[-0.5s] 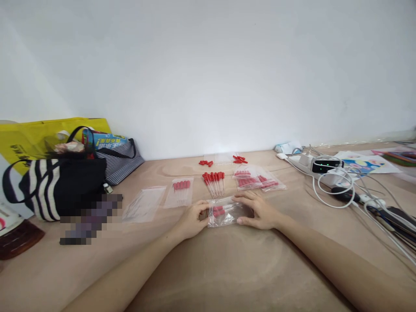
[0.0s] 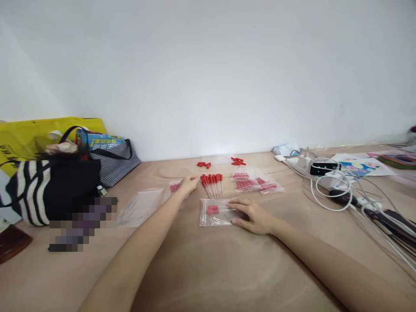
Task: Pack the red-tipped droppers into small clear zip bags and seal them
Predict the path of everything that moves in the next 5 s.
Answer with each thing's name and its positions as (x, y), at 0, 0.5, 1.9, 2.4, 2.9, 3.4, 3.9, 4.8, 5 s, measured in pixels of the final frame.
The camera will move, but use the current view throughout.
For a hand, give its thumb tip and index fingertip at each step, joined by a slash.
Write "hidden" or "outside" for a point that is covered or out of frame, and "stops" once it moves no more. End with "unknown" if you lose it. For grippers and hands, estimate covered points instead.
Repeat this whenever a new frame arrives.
clear zip bag: (220, 212) (219, 213) (221, 214) (222, 215) (220, 214) (220, 214) (220, 216) (218, 222) (216, 220)
red-tipped dropper: (204, 185) hidden (211, 218) (220, 219) (220, 220) (220, 220) (220, 220) hidden hidden
red-tipped dropper: hidden hidden hidden hidden (198, 184) (187, 189) (185, 203) (202, 218) (209, 216)
right hand: (234, 224)/(226, 207) (234, 224)/(226, 207) (234, 228)/(226, 208) (234, 228)/(227, 208) (234, 229)/(227, 208) (234, 229)/(227, 208) (235, 231)/(227, 210) (232, 240)/(222, 215) (232, 238)/(224, 212)

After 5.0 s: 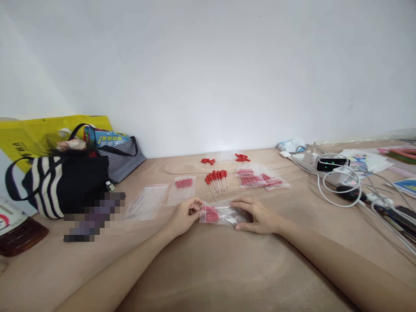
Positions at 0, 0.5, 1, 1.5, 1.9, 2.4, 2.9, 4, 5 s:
red-tipped dropper: hidden (211, 186) (211, 183) (190, 188) (187, 201) (190, 202) (196, 203) (216, 207) (221, 205)
left hand: (205, 211)/(205, 205) (199, 208)/(203, 208) (212, 180)/(209, 182) (182, 179)/(180, 177) (180, 192)/(174, 193) (182, 196)/(176, 197) (190, 200)/(183, 201) (209, 212)/(207, 209) (211, 213)/(204, 218)

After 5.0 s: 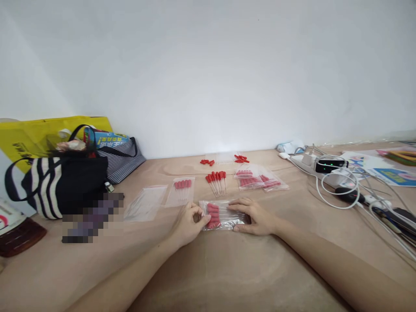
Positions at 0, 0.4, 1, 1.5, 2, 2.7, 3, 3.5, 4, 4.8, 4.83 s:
clear zip bag: (222, 215) (196, 201) (185, 186) stops
clear zip bag: hidden hidden hidden (150, 198) (179, 205) (229, 218) (227, 218) (226, 218) (229, 214) (226, 212) (226, 212)
left hand: (209, 215)/(202, 219) (188, 189)/(181, 191) (166, 175)/(169, 170) (157, 195)/(152, 197) unknown
right hand: (236, 233)/(227, 209) (237, 235)/(227, 207) (237, 234)/(227, 207) (237, 234)/(227, 208) (230, 218)/(225, 202) (238, 204)/(231, 199) (226, 234)/(223, 206) (228, 236)/(221, 207) (233, 229)/(227, 202) unknown

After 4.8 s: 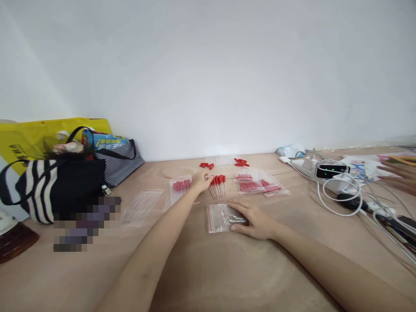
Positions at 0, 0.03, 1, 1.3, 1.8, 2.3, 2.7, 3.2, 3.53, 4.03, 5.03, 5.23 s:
red-tipped dropper: (210, 185) (210, 185) (188, 207) (206, 216) (216, 217) (226, 218) stops
red-tipped dropper: hidden hidden hidden hidden hidden hidden hidden hidden (209, 189) (210, 188) (191, 204) (203, 210)
left hand: (213, 178)/(210, 177) (213, 177)/(210, 177) (181, 202)/(174, 203) (200, 216)/(193, 215) (210, 219)/(211, 217) (218, 222)/(211, 213) (213, 223)/(207, 214) (209, 218)/(206, 214) (204, 195)/(203, 195) (210, 180)/(209, 183) (182, 197)/(179, 197) (194, 208)/(191, 206)

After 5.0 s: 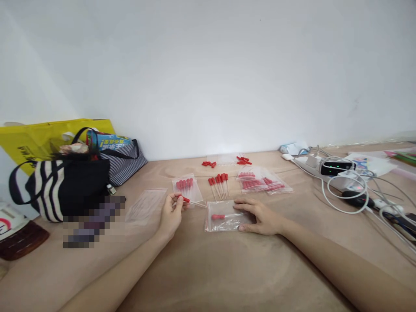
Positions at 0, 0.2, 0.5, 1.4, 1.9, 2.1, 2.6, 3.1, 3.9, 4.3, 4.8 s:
red-tipped dropper: (194, 202) (205, 208) (215, 209) (224, 211) (224, 209) (224, 209) (224, 209) (224, 209) hidden hidden hidden
red-tipped dropper: hidden hidden hidden hidden (213, 187) (212, 188) (191, 187) (197, 210) (221, 215) (226, 220) (225, 218)
left hand: (185, 196)/(182, 196) (197, 207)/(194, 205) (206, 212)/(204, 210) (215, 219)/(213, 215) (207, 186)/(206, 186) (212, 179)/(210, 182) (188, 176)/(188, 174) (190, 203)/(185, 203) (210, 217)/(211, 214) (215, 222)/(210, 219) (207, 190)/(207, 189)

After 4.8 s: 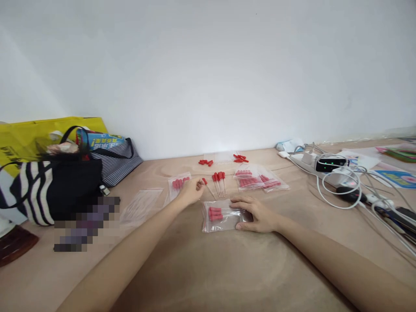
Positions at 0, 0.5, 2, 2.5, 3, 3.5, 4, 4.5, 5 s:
red-tipped dropper: (208, 187) (201, 183) (215, 221) (221, 221) (222, 222) (220, 220) stops
red-tipped dropper: hidden (216, 184) (216, 184) (216, 184) (216, 184) (216, 184) (216, 184) (216, 184) (182, 194)
left hand: (203, 189)/(204, 188) (198, 176)/(199, 174) (209, 228)/(210, 223) (214, 226)/(216, 224) (213, 229)/(210, 223) (208, 218)/(203, 226) (208, 190)/(206, 192) (222, 175)/(219, 175) (177, 184)/(171, 180)

